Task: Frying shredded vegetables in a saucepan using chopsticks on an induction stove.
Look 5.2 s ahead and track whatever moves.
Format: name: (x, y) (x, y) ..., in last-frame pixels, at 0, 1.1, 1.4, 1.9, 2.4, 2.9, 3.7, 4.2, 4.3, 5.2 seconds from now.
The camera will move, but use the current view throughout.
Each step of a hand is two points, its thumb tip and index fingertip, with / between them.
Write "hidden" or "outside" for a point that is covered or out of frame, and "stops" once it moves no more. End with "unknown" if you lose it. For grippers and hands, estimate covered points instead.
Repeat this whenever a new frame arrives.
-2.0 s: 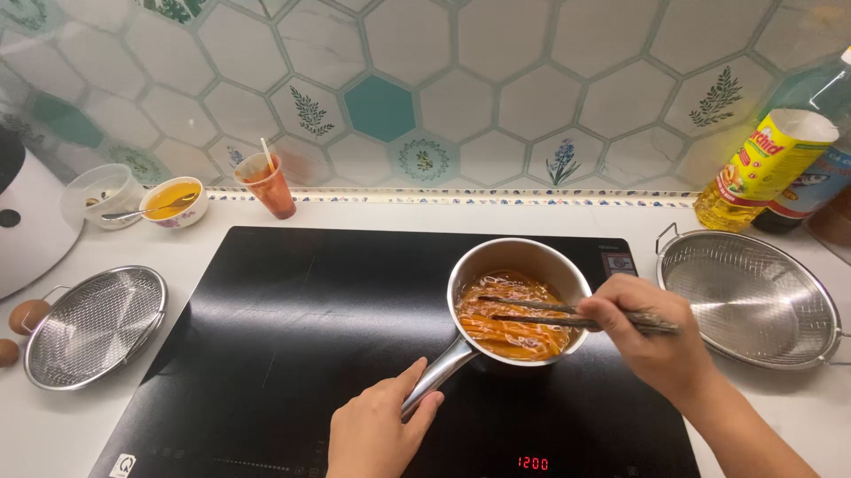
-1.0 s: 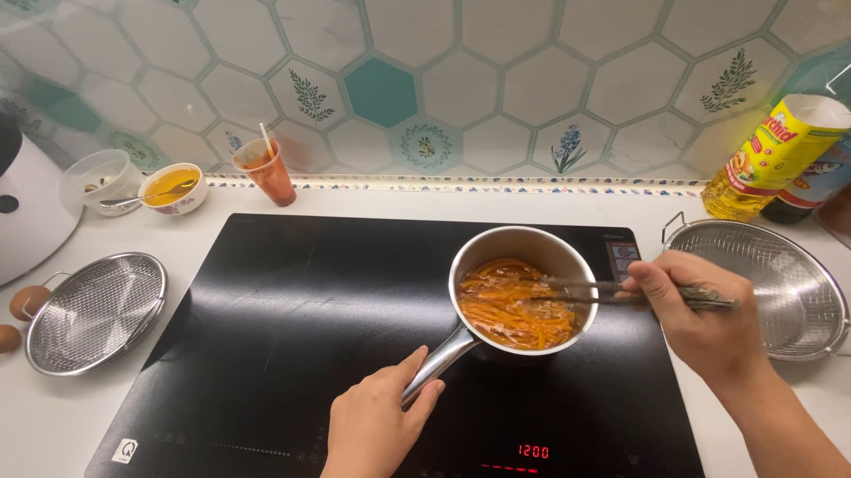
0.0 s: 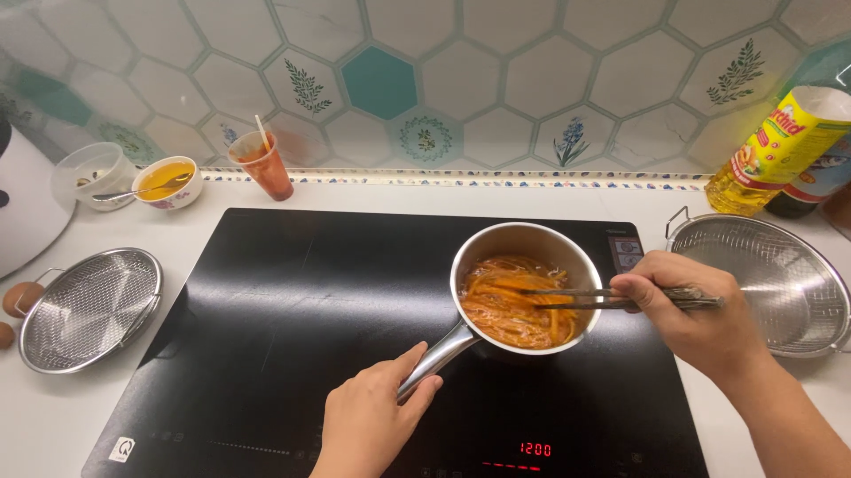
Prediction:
pair of dark chopsticks: (620, 299) (654, 304) (617, 320) (608, 306) (625, 309) (620, 316) (621, 289) (600, 283) (616, 284) (617, 281)
right hand: (623, 282)/(623, 288) (678, 288)/(658, 292) (623, 325)/(618, 320) (611, 298)/(605, 299) (620, 303)/(628, 301) (628, 308)/(620, 307) (634, 272)/(625, 274) (598, 279)/(596, 275) (621, 267)/(611, 275) (650, 243)/(619, 252)

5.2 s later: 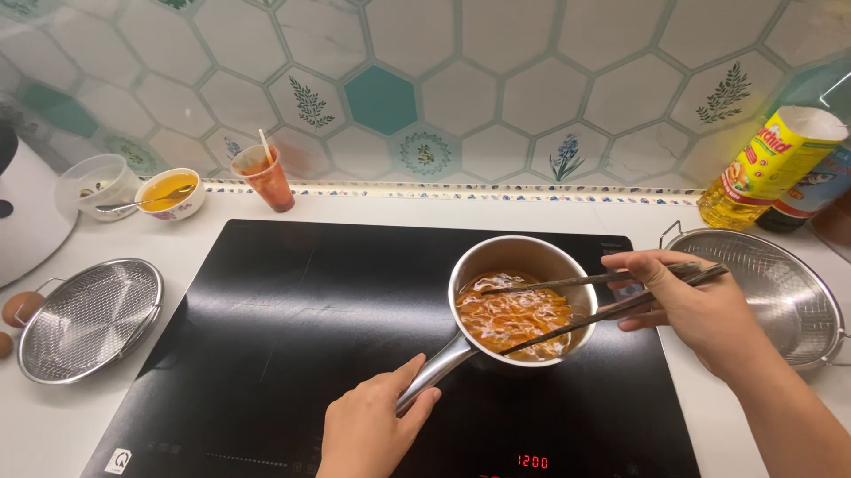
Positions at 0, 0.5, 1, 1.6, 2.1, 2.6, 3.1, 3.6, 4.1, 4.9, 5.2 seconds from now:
pair of dark chopsticks: (609, 293) (619, 293) (579, 331) (584, 298) (599, 287) (617, 268) (626, 281) (619, 315) (602, 324) (624, 306) (620, 307)
right hand: (640, 256)/(611, 264) (628, 264)/(606, 270) (555, 342)/(575, 342) (570, 267)/(582, 296) (636, 215)/(620, 269) (646, 213)/(630, 258) (631, 253)/(622, 274) (633, 297)/(622, 305) (605, 314)/(602, 321) (605, 293)/(627, 297) (615, 292)/(626, 296)

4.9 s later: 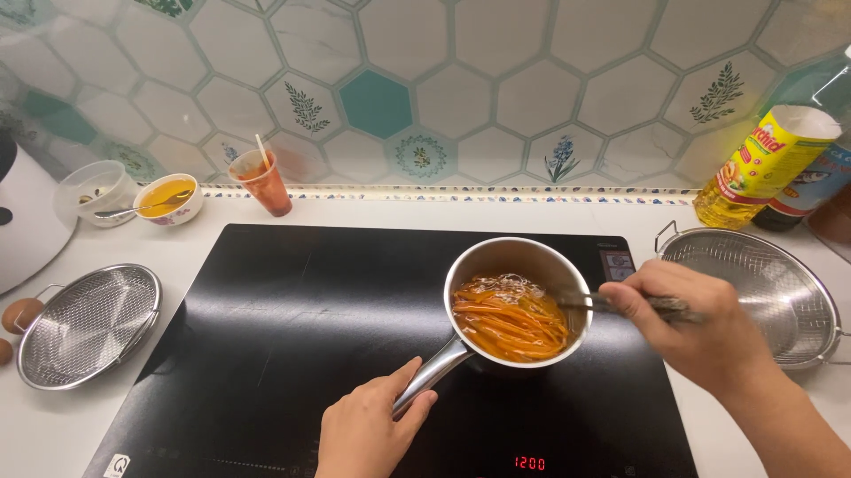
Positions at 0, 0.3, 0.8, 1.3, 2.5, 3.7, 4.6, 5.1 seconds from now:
pair of dark chopsticks: (622, 307) (619, 308) (598, 303) (594, 307) (579, 311) (597, 292) (595, 303) (590, 305)
right hand: (604, 294)/(626, 297) (613, 293)/(624, 297) (606, 297)/(605, 296) (602, 302)/(602, 303) (584, 313)/(583, 311) (660, 260)/(620, 287) (608, 295)/(596, 293) (597, 301)/(587, 295)

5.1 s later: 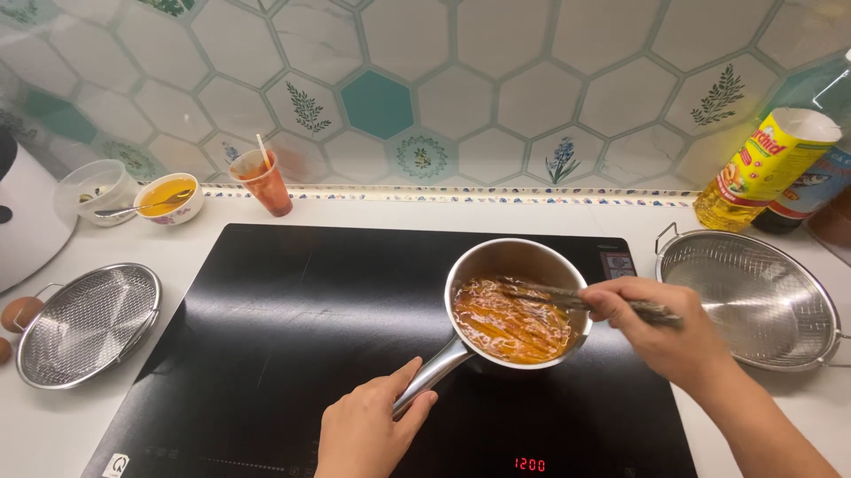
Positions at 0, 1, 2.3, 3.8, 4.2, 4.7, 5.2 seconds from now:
pair of dark chopsticks: (590, 304) (584, 312) (583, 312) (563, 314) (579, 320) (589, 301) (594, 291)
right hand: (597, 301)/(587, 294) (586, 317)/(581, 305) (584, 315)/(580, 307) (551, 323)/(550, 312) (578, 323)/(572, 312) (589, 306)/(591, 297) (604, 286)/(597, 283)

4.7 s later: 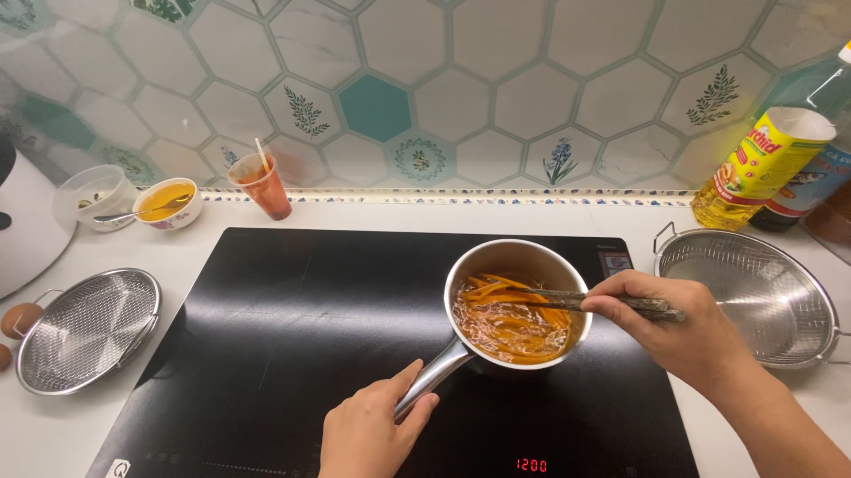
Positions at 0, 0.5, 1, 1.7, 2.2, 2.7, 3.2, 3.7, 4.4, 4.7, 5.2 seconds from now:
pair of dark chopsticks: (588, 303) (592, 292) (590, 300) (585, 303) (599, 290) (588, 306) (595, 290) (571, 311) (558, 307) (575, 315) (575, 303)
right hand: (587, 307)/(590, 298) (602, 287)/(596, 284) (586, 300)/(586, 292) (594, 291)/(584, 291) (603, 280)/(594, 280) (600, 289)/(590, 293) (588, 289)/(586, 282) (578, 300)/(572, 300) (562, 306)/(557, 303) (574, 309)/(570, 306) (573, 306)/(574, 299)

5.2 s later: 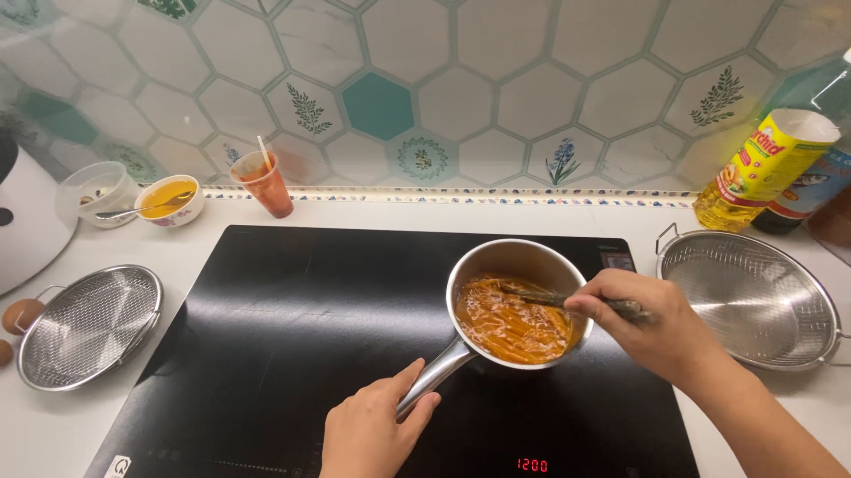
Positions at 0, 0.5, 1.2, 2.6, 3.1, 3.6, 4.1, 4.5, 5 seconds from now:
pair of dark chopsticks: (577, 304) (562, 304) (593, 312) (569, 315) (594, 296) (580, 320) (587, 301) (600, 293) (594, 290)
right hand: (576, 307)/(576, 300) (557, 321)/(555, 313) (590, 312)/(588, 310) (576, 304)/(573, 307) (605, 284)/(598, 284) (594, 300)/(584, 312) (588, 301)/(586, 296) (602, 284)/(597, 288) (590, 285)/(589, 282)

